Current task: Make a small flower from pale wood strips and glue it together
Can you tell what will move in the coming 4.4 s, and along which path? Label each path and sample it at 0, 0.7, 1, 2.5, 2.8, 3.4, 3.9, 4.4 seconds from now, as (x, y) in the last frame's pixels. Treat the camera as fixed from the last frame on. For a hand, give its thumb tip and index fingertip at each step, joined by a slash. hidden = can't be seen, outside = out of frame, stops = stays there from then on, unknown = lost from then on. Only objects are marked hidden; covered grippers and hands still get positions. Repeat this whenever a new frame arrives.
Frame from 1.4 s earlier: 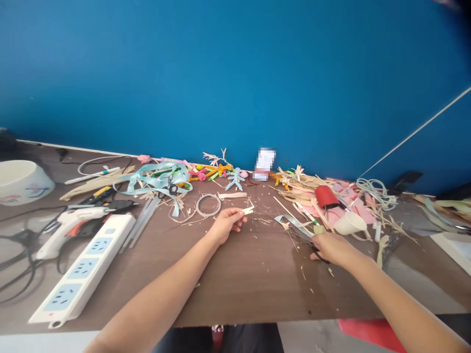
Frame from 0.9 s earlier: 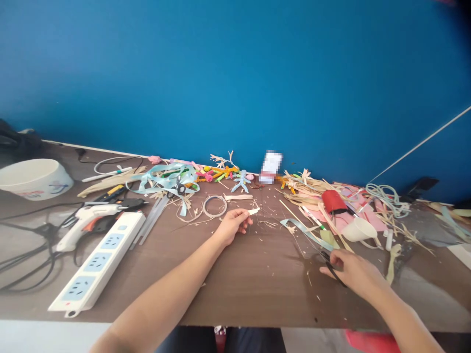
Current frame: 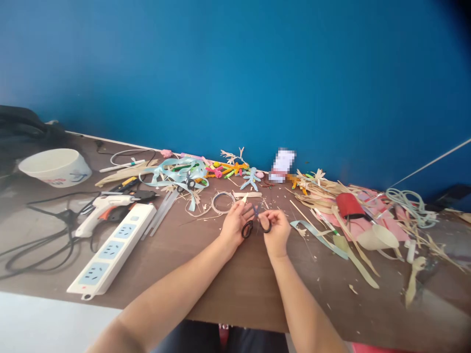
black-handled scissors: (256, 220) (275, 215) (279, 219) (280, 220) (280, 219) (281, 218) (281, 216) (286, 217)
short pale wood strip: (244, 201) (258, 205) (265, 214) (266, 215) (266, 217) (268, 219) (268, 221) (272, 223)
left hand: (246, 201)/(246, 203) (254, 206)/(257, 204) (261, 213)/(263, 217) (264, 216)/(261, 217) (266, 218)/(262, 220) (268, 219)/(267, 222) (270, 223)/(266, 225) (270, 223)/(268, 225)
right hand: (263, 214)/(271, 220) (272, 217)/(270, 210) (269, 218)/(272, 210) (270, 217)/(274, 210) (270, 217)/(274, 212) (271, 216)/(275, 212) (270, 218)/(273, 212) (275, 217)/(276, 212)

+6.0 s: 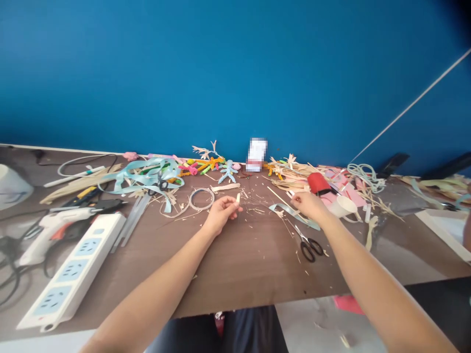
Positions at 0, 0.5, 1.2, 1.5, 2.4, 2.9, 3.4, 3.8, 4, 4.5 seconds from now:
short pale wood strip: (238, 199) (239, 198) (243, 203) (242, 204) (240, 200) (239, 206) (244, 208) (240, 201) (242, 202) (241, 207)
long thin wooden stick: (282, 199) (263, 181) (241, 204) (247, 205) (237, 200) (242, 214) (250, 218) (246, 207) (240, 206) (245, 215)
right hand: (295, 204)/(295, 207) (266, 190)/(265, 189) (243, 201)/(247, 207) (249, 206)/(252, 208) (237, 204)/(237, 209) (239, 204)/(240, 212) (253, 206)/(255, 214) (249, 200)/(248, 209) (239, 203)/(240, 212) (241, 203)/(242, 212)

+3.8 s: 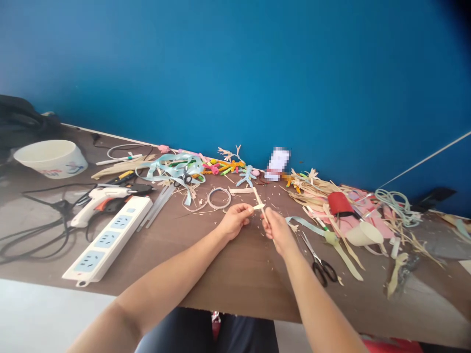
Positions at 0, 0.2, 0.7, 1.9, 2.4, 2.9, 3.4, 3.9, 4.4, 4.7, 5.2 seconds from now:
short pale wood strip: (258, 207) (260, 208) (259, 213) (259, 205) (258, 205) (259, 205) (260, 207) (263, 215) (257, 205) (262, 210) (262, 218)
long thin wooden stick: (264, 214) (258, 211) (262, 221) (272, 211) (270, 211) (259, 211) (260, 210) (266, 216) (273, 209) (262, 213) (268, 218)
left hand: (256, 209)/(254, 212) (257, 210)/(256, 213) (258, 212)/(257, 215) (258, 212)/(259, 208) (258, 212)/(259, 212) (258, 211)/(259, 213) (260, 212)/(260, 216) (262, 218)/(262, 221) (258, 211)/(257, 213) (261, 215)/(260, 217) (262, 220)/(261, 222)
right hand: (268, 207)/(265, 216) (258, 208)/(256, 217) (260, 209)/(259, 218) (259, 204)/(262, 207) (258, 204)/(260, 207) (260, 211)/(260, 217) (257, 210)/(264, 221) (262, 213)/(268, 224) (274, 204)/(274, 214) (259, 214)/(266, 223) (268, 210)/(277, 220)

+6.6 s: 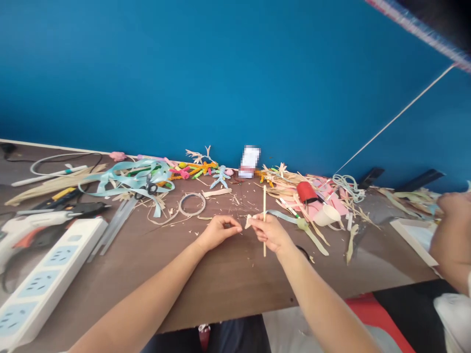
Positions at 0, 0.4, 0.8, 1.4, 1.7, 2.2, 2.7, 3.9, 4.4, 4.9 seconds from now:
black-handled scissors: (302, 254) (302, 254) (302, 254) (302, 254) (302, 254) (302, 254) hidden (292, 250) stops
short pale wood strip: (249, 222) hidden hidden hidden hidden hidden (238, 228) stops
long thin wooden stick: (265, 222) hidden hidden hidden hidden (276, 192) (248, 218) (298, 246) stops
right hand: (249, 219)/(255, 224) (296, 206)/(301, 209) (299, 211)/(302, 213) (292, 205)/(292, 208) (280, 204)/(281, 202) (272, 198)/(271, 201) (241, 219)/(240, 217) (300, 249)/(301, 248) (306, 261)/(306, 254) (298, 260)/(301, 259)

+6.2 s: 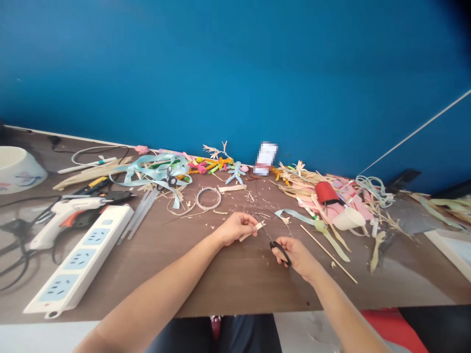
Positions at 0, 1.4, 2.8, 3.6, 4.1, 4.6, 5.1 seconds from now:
black-handled scissors: (275, 246) (267, 227) (265, 246) (274, 234) (272, 231) (269, 226) (264, 237)
short pale wood strip: (252, 230) (252, 219) (257, 222) (258, 234) (260, 232) (254, 219) (252, 220)
left hand: (259, 230)/(259, 229) (254, 217)/(248, 215) (258, 223)/(255, 225) (260, 236)/(259, 231) (260, 236)/(260, 225) (256, 222)/(255, 223) (255, 217)/(251, 222)
right hand: (271, 249)/(277, 254) (258, 223)/(265, 222) (258, 250)/(270, 253) (262, 239)/(268, 235) (259, 233)/(266, 230) (259, 222)/(266, 223) (258, 243)/(266, 241)

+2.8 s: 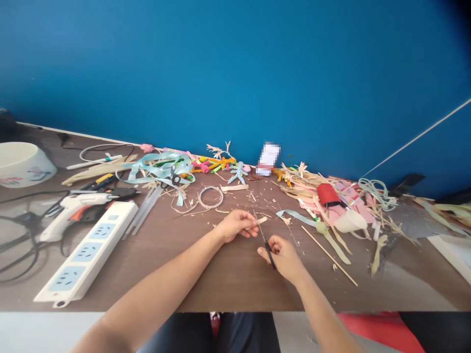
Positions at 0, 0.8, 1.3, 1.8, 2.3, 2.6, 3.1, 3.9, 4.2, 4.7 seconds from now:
black-handled scissors: (266, 245) (276, 234) (273, 231) (270, 225) (266, 237) (269, 241) (270, 242) (272, 225) (270, 224) (265, 238)
short pale wood strip: (258, 222) (259, 234) (261, 232) (256, 218) (254, 220) (255, 224) (255, 225) (259, 231) (253, 221) (251, 216)
left hand: (259, 223)/(256, 225) (261, 235)/(261, 231) (262, 236)/(261, 224) (258, 221)/(256, 222) (257, 216)/(253, 222) (259, 219)/(254, 224) (259, 221)/(255, 225) (261, 233)/(258, 235) (257, 224)/(255, 225) (255, 219)/(252, 220)
right hand: (259, 249)/(271, 253) (263, 238)/(269, 234) (260, 233)/(268, 229) (260, 222)/(268, 223) (259, 242)/(267, 241) (264, 247)/(274, 248) (264, 248)/(277, 248) (259, 231)/(267, 225) (258, 228)/(266, 224) (260, 241)/(265, 247)

